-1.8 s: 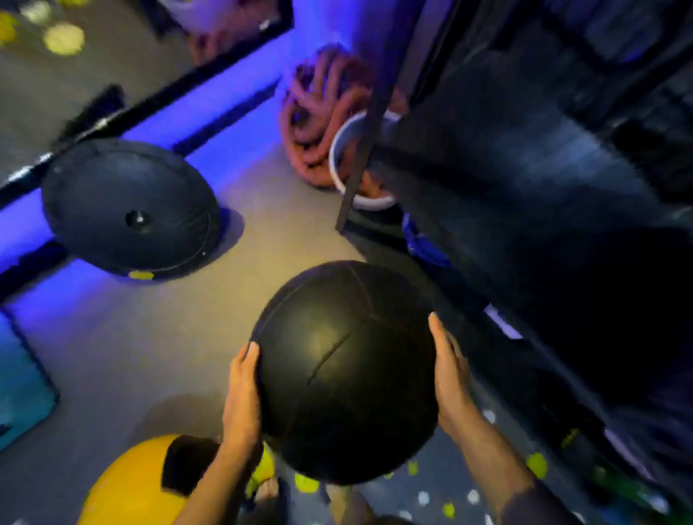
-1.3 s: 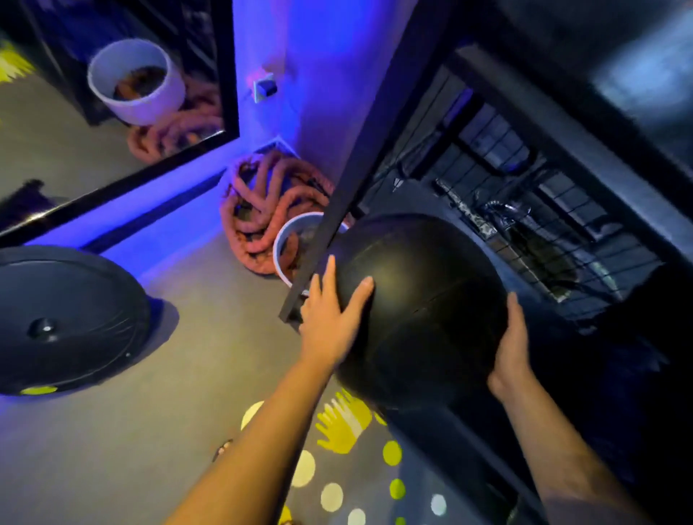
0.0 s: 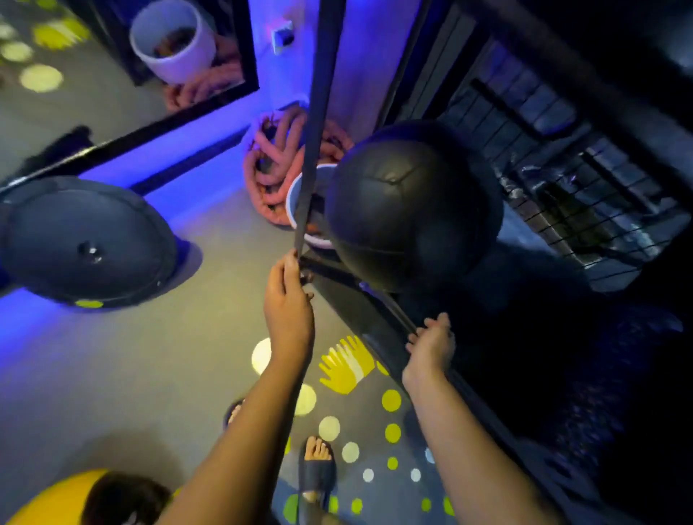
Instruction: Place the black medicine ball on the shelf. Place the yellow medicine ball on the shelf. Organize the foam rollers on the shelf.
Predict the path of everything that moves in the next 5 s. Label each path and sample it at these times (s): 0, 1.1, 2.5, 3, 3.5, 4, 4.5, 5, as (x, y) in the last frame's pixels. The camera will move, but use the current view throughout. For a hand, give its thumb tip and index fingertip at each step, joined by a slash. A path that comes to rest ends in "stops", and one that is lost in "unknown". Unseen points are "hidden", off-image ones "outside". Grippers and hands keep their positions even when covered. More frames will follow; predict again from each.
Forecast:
yellow 2 kg medicine ball: (87, 502) outside outside (566, 400) (563, 353) (571, 381) stops
left hand: (290, 260)/(307, 258) outside outside/(413, 473) (571, 347)/(537, 318) (488, 344)/(512, 335) (586, 431)/(589, 402) unknown
right hand: (439, 315)/(423, 322) outside/(122, 515) outside (681, 409)/(677, 413) (571, 392)/(592, 340) outside unknown

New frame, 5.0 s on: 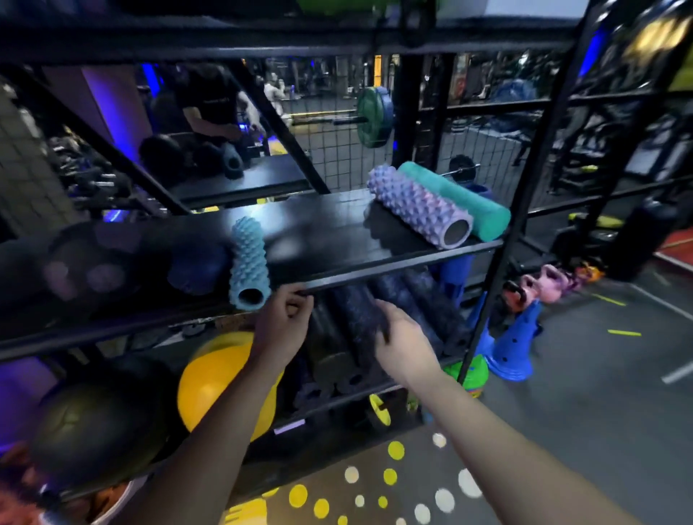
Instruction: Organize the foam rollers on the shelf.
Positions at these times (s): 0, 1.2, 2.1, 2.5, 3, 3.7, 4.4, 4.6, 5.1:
small teal knobby foam roller: (249, 263) (255, 248) (256, 247) (315, 197) (361, 196) (341, 200) (441, 172) (458, 185) (472, 197)
lavender knobby foam roller: (419, 207) (390, 200) (329, 217) (361, 219) (361, 219) (361, 219) (361, 219) (361, 215) (388, 210)
smooth green foam roller: (457, 200) (457, 200) (457, 200) (457, 200) (452, 201) (370, 223) (430, 206) stops
left hand: (308, 299)/(305, 290) (292, 241)/(257, 230) (276, 268)/(245, 233) (334, 195)/(317, 188) (374, 180)/(354, 197) (344, 190)/(340, 200) (426, 156)/(418, 170) (373, 215)/(335, 208) (412, 207)/(378, 205)
right hand: (382, 332)/(379, 301) (395, 223)/(419, 194) (324, 267)/(325, 233) (370, 233)/(372, 211) (466, 228)/(494, 195) (384, 228)/(405, 220) (432, 183)/(434, 188) (448, 202)/(457, 192) (468, 213)/(468, 197)

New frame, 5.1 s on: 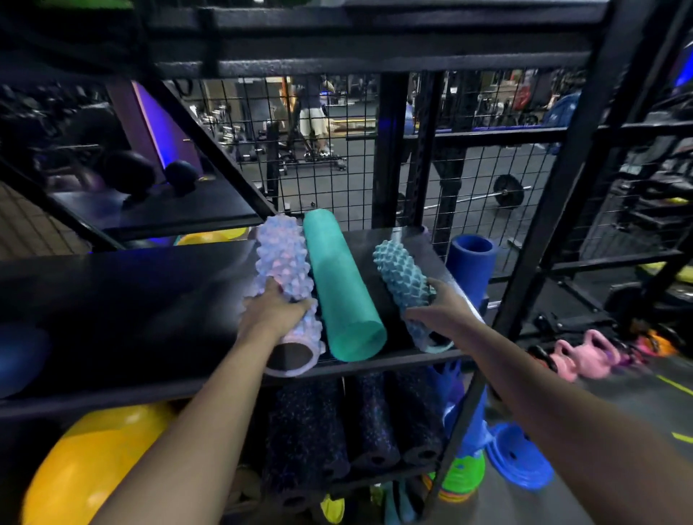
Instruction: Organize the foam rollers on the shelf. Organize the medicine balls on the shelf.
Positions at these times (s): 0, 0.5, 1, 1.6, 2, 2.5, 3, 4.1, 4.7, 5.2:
small teal knobby foam roller: (412, 292) (420, 284) (419, 285) (419, 285) (417, 284) (389, 292) hidden hidden hidden hidden
lavender knobby foam roller: (286, 294) (331, 277) (328, 279) (330, 277) (323, 280) outside stops
small blue medicine ball: (18, 359) (18, 359) (18, 359) (18, 359) (18, 359) (18, 359) (14, 353) outside outside outside
left hand: (315, 299)/(280, 282) (349, 292)/(318, 265) (347, 289)/(317, 268) (347, 290)/(317, 268) (341, 282)/(304, 263) (119, 335)/(123, 331) outside outside outside outside
right hand: (403, 316)/(418, 284) (410, 303)/(435, 278) (404, 305)/(435, 270) (409, 308)/(438, 274) (409, 281)/(432, 267) (190, 310)/(212, 305) outside outside outside outside

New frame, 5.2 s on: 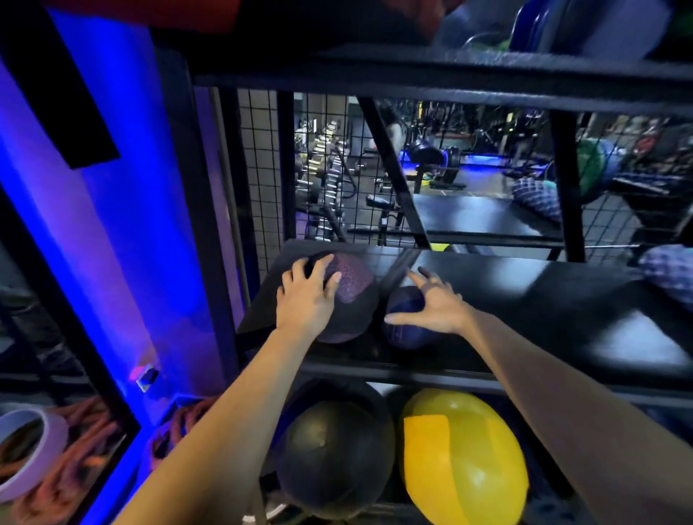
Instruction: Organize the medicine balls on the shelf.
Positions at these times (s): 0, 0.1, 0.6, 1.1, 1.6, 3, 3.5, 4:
large black 3 kg medicine ball: (335, 449) (335, 449) (335, 449) (335, 449) (335, 449) (336, 438) (339, 410) (337, 388)
small blue medicine ball: (412, 317) (414, 316) (436, 313) (409, 314) (399, 316) (409, 306) hidden hidden
left hand: (335, 273)/(328, 253) (334, 268)/(326, 242) (351, 329)/(347, 280) (347, 334)/(351, 280) (338, 336)/(335, 281) (320, 461)/(299, 441) (316, 409)/(294, 400) (356, 452)/(351, 474)
right hand: (386, 322)/(407, 268) (396, 307)/(416, 274) (428, 347)/(442, 279) (395, 348)/(415, 291) (382, 356)/(399, 281) (360, 467)/(376, 434) (348, 406)/(369, 379) (364, 371)/(372, 361)

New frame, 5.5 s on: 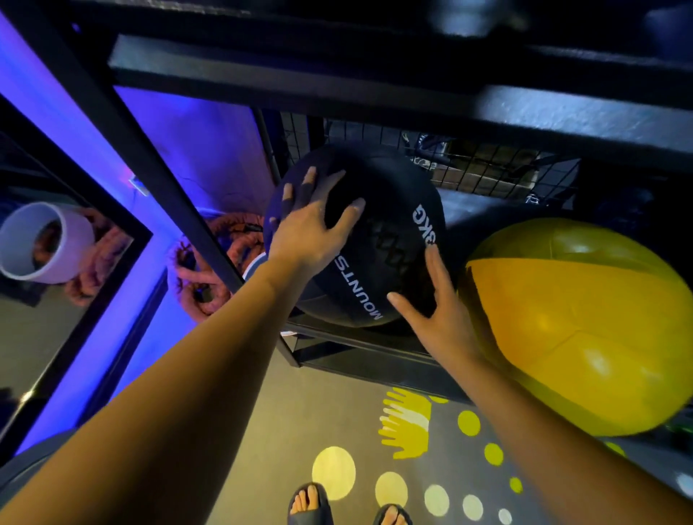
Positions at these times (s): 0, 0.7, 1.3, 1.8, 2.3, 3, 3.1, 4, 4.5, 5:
large black 3 kg medicine ball: (357, 234) (330, 235) (346, 220) (338, 222) (376, 217) (367, 234) (358, 235) (358, 241) (373, 253) (373, 253)
yellow 2 kg medicine ball: (579, 325) (579, 325) (579, 325) (579, 325) (579, 325) (579, 325) (579, 325) (579, 325) (575, 325) (569, 295)
left hand: (359, 205)/(342, 174) (272, 184)/(274, 189) (410, 208)/(410, 179) (278, 254)/(270, 261) (356, 220)/(322, 192) (310, 228)/(293, 232) (308, 245)/(286, 253) (289, 243)/(275, 247) (503, 375)/(506, 341) (595, 358)/(571, 309)
right hand: (391, 294)/(434, 246) (376, 206)/(407, 192) (391, 247)/(428, 198) (390, 219)/(391, 198) (448, 248)/(452, 236) (460, 262)/(455, 249) (449, 252)/(445, 241) (424, 283)/(440, 260) (598, 365)/(628, 311) (685, 295)/(675, 273)

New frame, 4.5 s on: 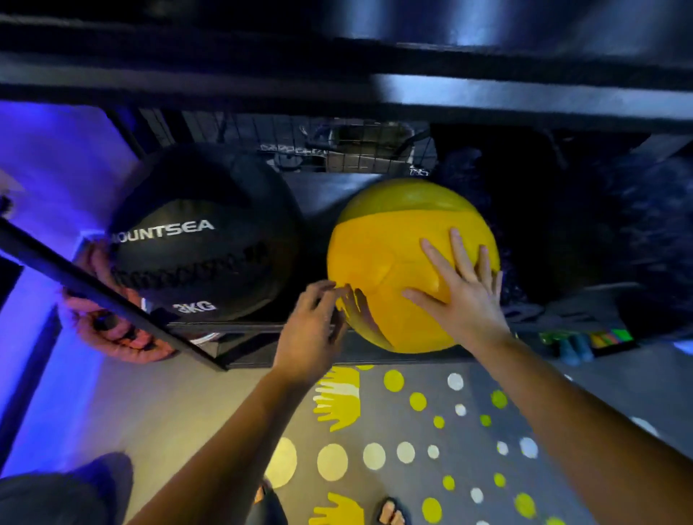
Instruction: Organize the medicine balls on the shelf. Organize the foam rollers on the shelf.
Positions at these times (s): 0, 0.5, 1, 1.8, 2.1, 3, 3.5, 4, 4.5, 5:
yellow 2 kg medicine ball: (413, 266) (410, 243) (382, 233) (372, 241) (381, 235) (399, 232) (386, 232) (379, 237) (388, 236) (410, 241)
black blue-speckled foam roller: (482, 217) (482, 217) (482, 217) (482, 217) (482, 217) (482, 217) (482, 217) (482, 217) (530, 231) (533, 256)
left hand: (343, 317)/(344, 289) (407, 285)/(388, 250) (411, 256)/(325, 231) (376, 277)/(312, 250) (348, 268)/(315, 269) (337, 259)/(347, 272) (315, 248)/(329, 264) (320, 252)/(320, 277) (418, 271)/(405, 262) (525, 322)/(503, 283)
right hand: (408, 290)/(426, 243) (459, 221)/(458, 207) (476, 221)/(456, 236) (459, 211)/(432, 225) (444, 192)/(451, 203) (472, 222)/(479, 220) (465, 239)/(461, 236) (456, 250)/(464, 240) (546, 288)/(524, 296) (619, 348)/(608, 347)

